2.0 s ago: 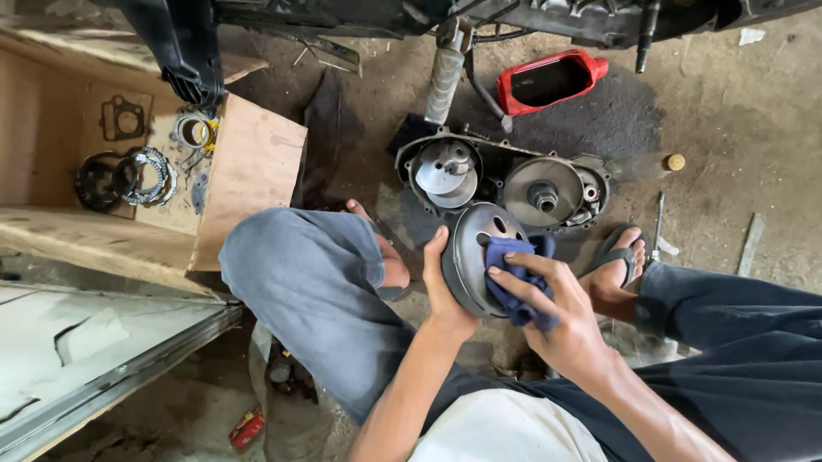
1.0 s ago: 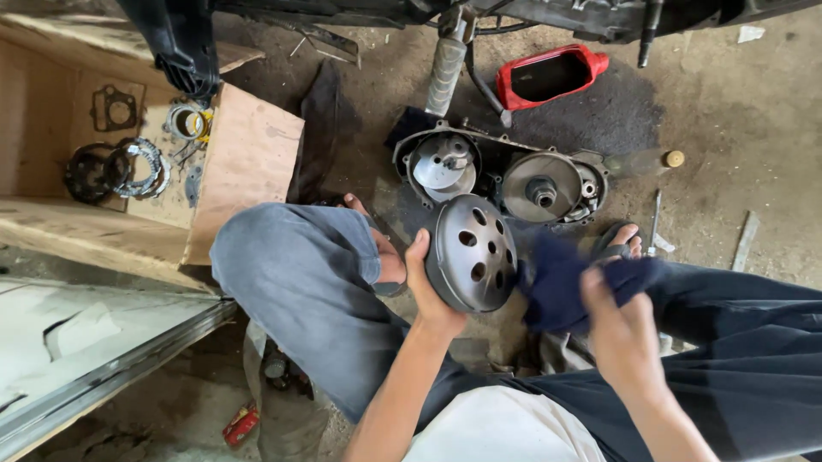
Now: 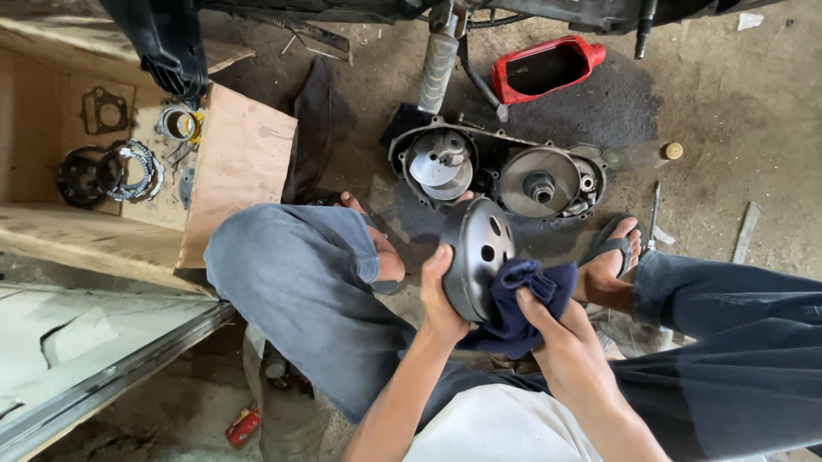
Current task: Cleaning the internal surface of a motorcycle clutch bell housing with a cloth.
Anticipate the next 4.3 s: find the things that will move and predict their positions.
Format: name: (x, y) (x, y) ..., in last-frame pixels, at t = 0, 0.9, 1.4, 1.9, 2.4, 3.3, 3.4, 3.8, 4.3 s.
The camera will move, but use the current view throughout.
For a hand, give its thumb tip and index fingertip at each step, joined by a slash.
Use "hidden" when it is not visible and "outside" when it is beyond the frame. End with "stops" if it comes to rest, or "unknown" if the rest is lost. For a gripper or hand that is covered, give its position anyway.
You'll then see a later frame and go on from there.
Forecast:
round metal clutch bell with holes: (478, 259) (472, 256) (477, 262) (477, 263) (481, 263) (482, 266) (476, 267) (460, 268) (464, 269)
dark blue cloth: (521, 304) (518, 297) (515, 287) (510, 286) (588, 308) (565, 278) (510, 276) (490, 285) (506, 277)
left hand: (445, 248)/(475, 205) (425, 254)/(461, 219) (431, 257)/(472, 220) (432, 251)/(475, 212) (426, 246)/(475, 211) (418, 248)/(475, 209) (414, 251)/(474, 211) (404, 254)/(465, 211) (403, 253)/(462, 214)
right hand: (531, 295)/(513, 291) (512, 315)/(498, 297) (511, 334)/(502, 313) (505, 331)/(500, 323) (618, 294)/(608, 272) (559, 313)/(565, 296) (514, 334)/(506, 309) (499, 335)/(489, 288) (513, 317)/(496, 278)

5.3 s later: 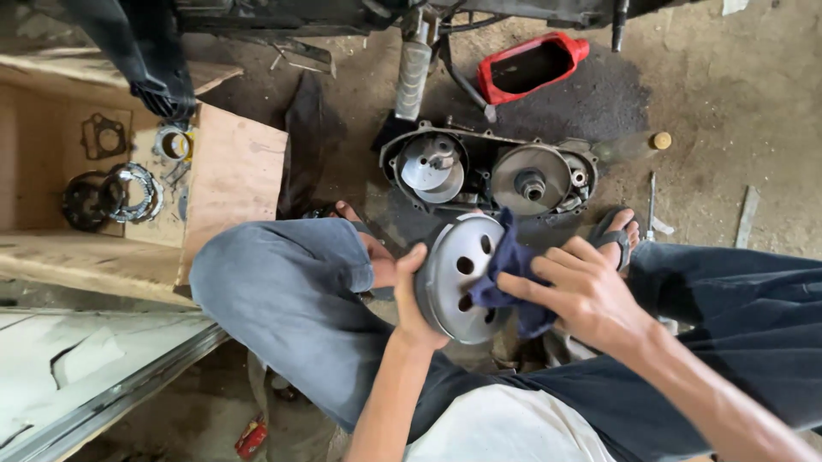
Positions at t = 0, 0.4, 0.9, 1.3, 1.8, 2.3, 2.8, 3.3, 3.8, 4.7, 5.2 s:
round metal clutch bell with holes: (464, 277) (460, 271) (461, 272) (459, 276) (455, 276) (463, 275) (462, 275) (452, 265) (441, 265) (455, 263) (450, 262)
dark blue cloth: (512, 275) (487, 303) (578, 302) (507, 276) (489, 286) (526, 268) (505, 234) (496, 272) (484, 323) (505, 295) (486, 291)
left hand: (413, 240)/(458, 230) (410, 255)/(456, 209) (398, 256)/(468, 206) (399, 261)/(458, 222) (398, 262)/(454, 213) (431, 293)/(455, 252) (412, 269)/(447, 216) (396, 262)/(439, 226) (417, 301)/(406, 291) (393, 264)/(436, 228) (399, 262)/(433, 227)
right hand: (525, 299)/(495, 273) (508, 334)/(486, 282) (569, 311)/(565, 285) (498, 339)/(475, 282) (494, 329)/(482, 273) (516, 280)/(503, 243) (501, 248)/(485, 223) (497, 313)/(481, 275) (475, 349)/(468, 294) (509, 304)/(498, 267) (487, 335)/(464, 297)

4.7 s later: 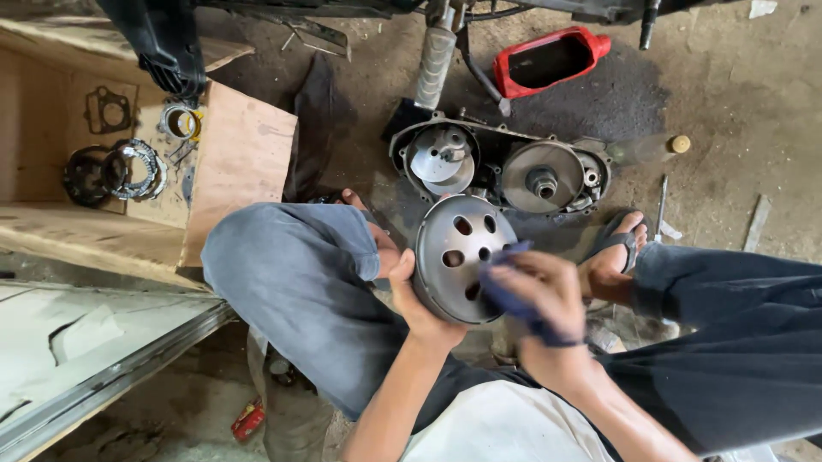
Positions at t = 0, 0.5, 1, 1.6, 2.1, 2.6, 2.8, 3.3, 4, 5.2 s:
dark blue cloth: (516, 294) (496, 289) (542, 296) (524, 314) (483, 301) (479, 301) (470, 317) (489, 297) (480, 286) (485, 264)
left hand: (402, 258)/(447, 223) (409, 256)/(444, 222) (408, 256)/(446, 217) (399, 262)/(436, 224) (396, 267)/(430, 225) (398, 264)/(433, 231) (398, 263)/(429, 231) (398, 264)/(426, 232) (397, 259)/(432, 220) (407, 258)/(456, 240)
right hand: (519, 303)/(510, 265) (494, 334)/(473, 294) (531, 310)/(518, 268) (513, 325)/(497, 296) (472, 352)/(461, 298) (482, 347)/(472, 295) (464, 378)/(445, 327) (513, 334)/(507, 292) (480, 341)/(458, 287) (481, 320)/(455, 260)

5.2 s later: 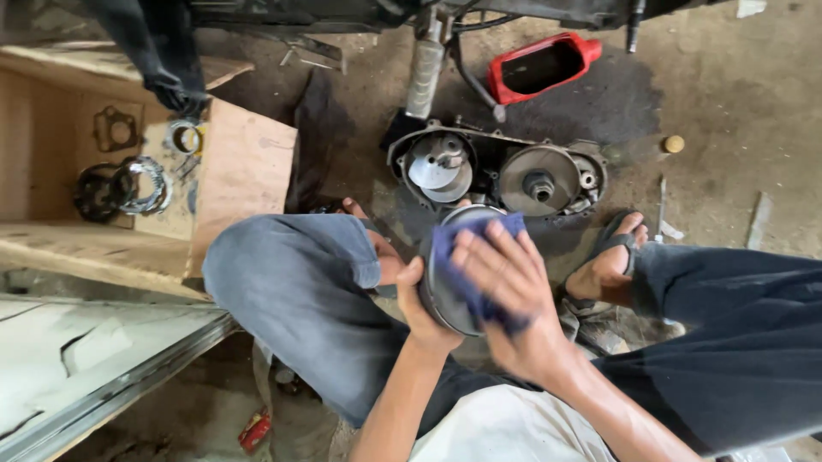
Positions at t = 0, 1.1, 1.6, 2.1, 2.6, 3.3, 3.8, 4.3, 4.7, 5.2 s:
round metal clutch bell with holes: (467, 269) (463, 271) (458, 273) (479, 273) (493, 288) (480, 276) (477, 275) (478, 267) (474, 269) (474, 272)
dark blue cloth: (477, 267) (480, 296) (478, 293) (582, 251) (516, 272) (565, 250) (485, 252) (528, 252) (498, 246) (542, 248)
left hand: (401, 262)/(449, 243) (424, 267)/(456, 218) (410, 273)/(441, 239) (419, 239)/(469, 238) (439, 249)/(487, 245) (430, 224)/(464, 249) (426, 241)/(464, 250) (430, 243)/(470, 246) (432, 251)/(471, 249) (414, 246)/(460, 238)
right hand: (474, 323)/(447, 263) (474, 342)/(457, 277) (465, 348)/(454, 283) (618, 242)/(603, 215) (532, 305)/(490, 268) (605, 232)/(598, 214) (494, 277)/(475, 256) (525, 275)/(529, 248) (493, 287)/(482, 254) (573, 247)/(552, 233)

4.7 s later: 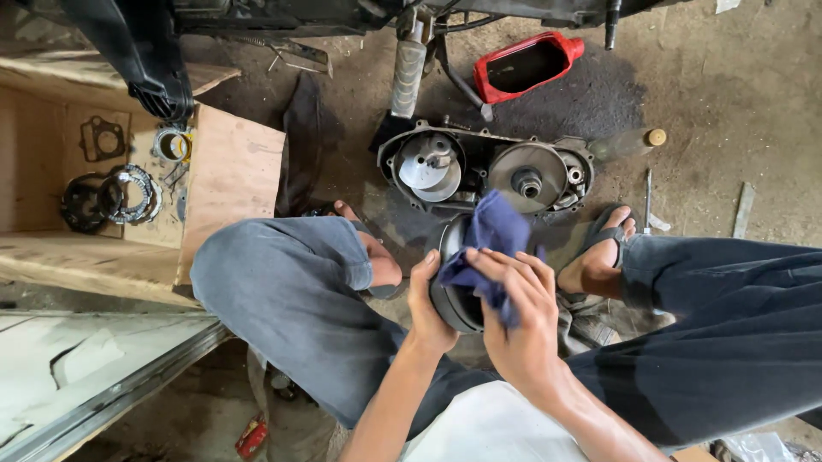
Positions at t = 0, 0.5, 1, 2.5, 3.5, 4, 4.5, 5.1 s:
round metal clutch bell with holes: (469, 273) (468, 277) (477, 292) (471, 278) (455, 277) (464, 283) (468, 289) (467, 289)
dark blue cloth: (491, 250) (535, 251) (493, 262) (510, 267) (487, 279) (490, 324) (517, 286) (577, 269)
left hand: (427, 256)/(466, 253) (408, 251)/(454, 243) (424, 264)/(465, 249) (429, 264)/(468, 256) (404, 281)/(455, 256) (398, 286)/(455, 234) (402, 285)/(461, 229) (399, 282)/(446, 248)
right hand: (486, 291)/(475, 258) (566, 249)/(545, 236) (513, 299)/(481, 272) (527, 278)/(512, 264) (480, 358)/(439, 311) (473, 365)/(464, 330) (508, 334)/(500, 284) (602, 294)/(592, 274)

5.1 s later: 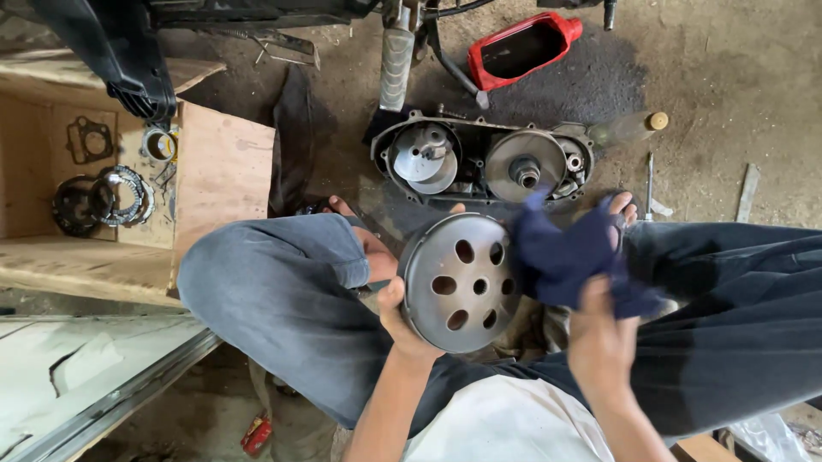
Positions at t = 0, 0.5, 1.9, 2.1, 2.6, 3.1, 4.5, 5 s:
dark blue cloth: (574, 258) (535, 250) (539, 259) (531, 267) (572, 241) (524, 259) (527, 281) (503, 308)
left hand: (391, 278)/(439, 241) (403, 267)/(457, 247) (414, 277)/(464, 220) (412, 277)/(456, 218) (394, 248)/(436, 253) (404, 244)/(434, 263) (394, 271)/(451, 224) (395, 274)/(452, 218)
right hand: (600, 283)/(590, 262) (543, 272)/(528, 246) (558, 271)/(549, 247) (543, 269)/(526, 241) (608, 216)/(588, 197) (540, 281)/(526, 240) (540, 307)/(519, 282) (518, 354)/(505, 329)

